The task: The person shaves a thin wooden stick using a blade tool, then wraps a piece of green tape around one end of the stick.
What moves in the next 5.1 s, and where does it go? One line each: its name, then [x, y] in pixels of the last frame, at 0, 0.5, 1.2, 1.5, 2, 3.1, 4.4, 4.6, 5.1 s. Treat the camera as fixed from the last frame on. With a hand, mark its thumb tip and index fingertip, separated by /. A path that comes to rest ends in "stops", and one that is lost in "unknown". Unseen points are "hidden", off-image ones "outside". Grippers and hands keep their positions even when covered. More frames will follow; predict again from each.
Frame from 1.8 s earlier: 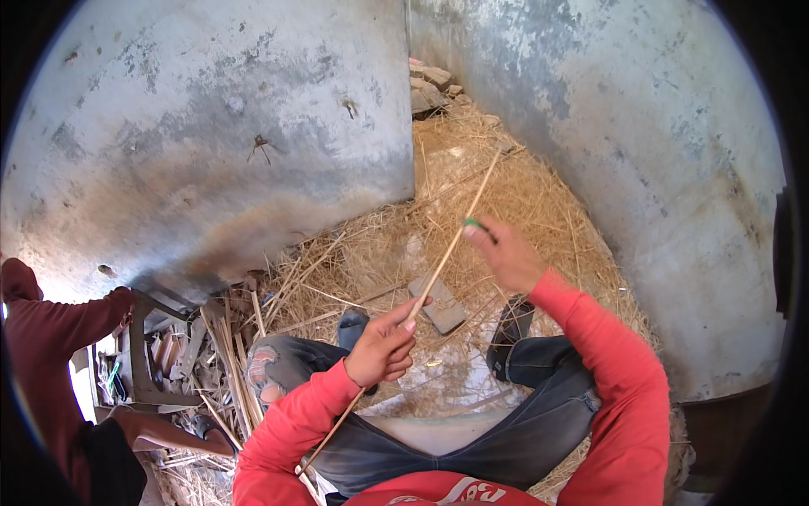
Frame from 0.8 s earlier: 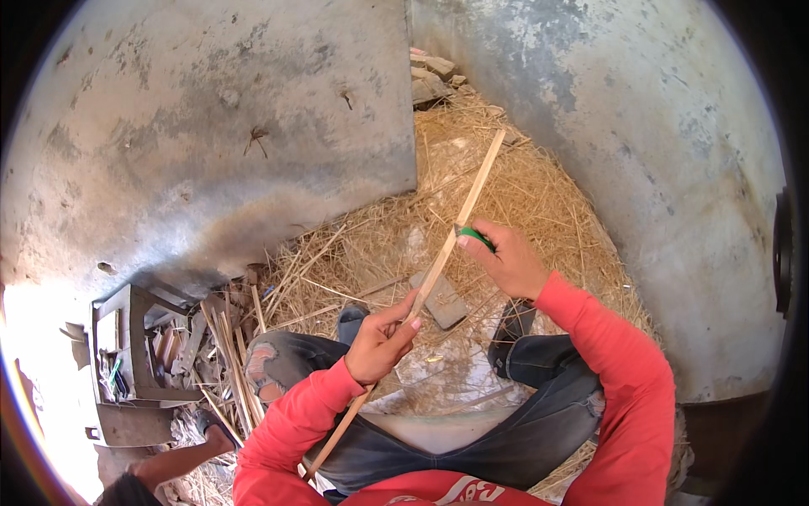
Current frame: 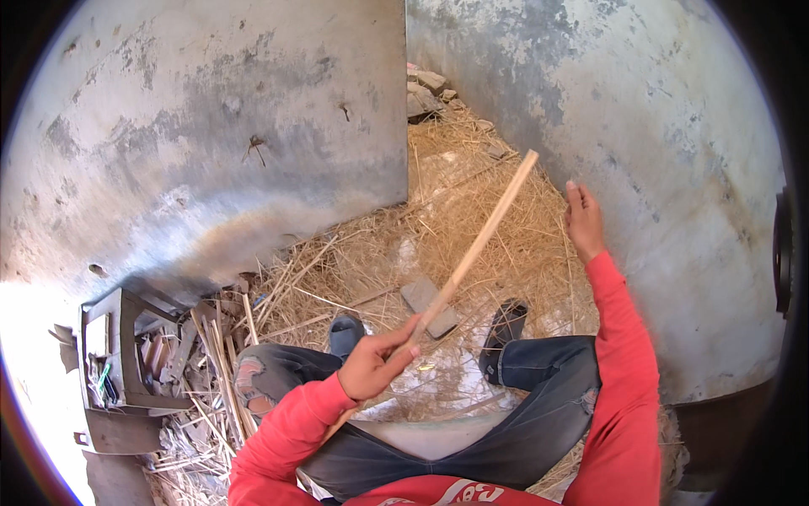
thin wooden stick: [429, 318] [429, 304] [416, 302] [415, 289] [424, 279] [354, 263] [370, 227] [374, 225] [368, 212]
green utility knife: [491, 235] [503, 229] [504, 231] [472, 251] [469, 226] [523, 244] hidden hidden hidden
left hand: [414, 353]/[418, 318] [424, 335]/[425, 301] [416, 327]/[414, 296] [413, 309]/[416, 284] [420, 300]/[428, 275] [235, 310]/[235, 275] [384, 244]/[383, 235] [386, 237]/[385, 229] [384, 230]/[383, 224]
right hand: [571, 182]/[566, 196] [479, 238]/[488, 243] [485, 237]/[493, 241] [451, 259]/[462, 261] [442, 233]/[447, 240] [501, 254]/[492, 263] [582, 434]/[590, 441] [588, 439]/[591, 447] [608, 456]/[607, 462]

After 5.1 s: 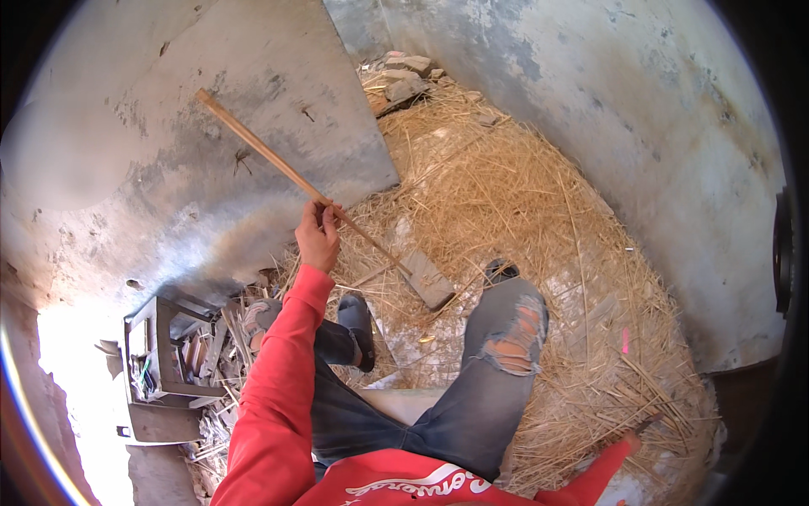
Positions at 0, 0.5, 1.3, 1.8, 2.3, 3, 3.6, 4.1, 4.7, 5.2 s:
long dark machete: [642, 426] [711, 342] [633, 134] [621, 157] [629, 147] [640, 132] [419, 178] [373, 196] [380, 232] [393, 227]
left hand: [332, 208]/[332, 203] [325, 207]/[327, 203] [316, 214]/[318, 210] [317, 212]/[318, 209] [316, 209]/[317, 206] [315, 210]/[316, 206] [332, 207]/[329, 203] [328, 210]/[323, 207] stops

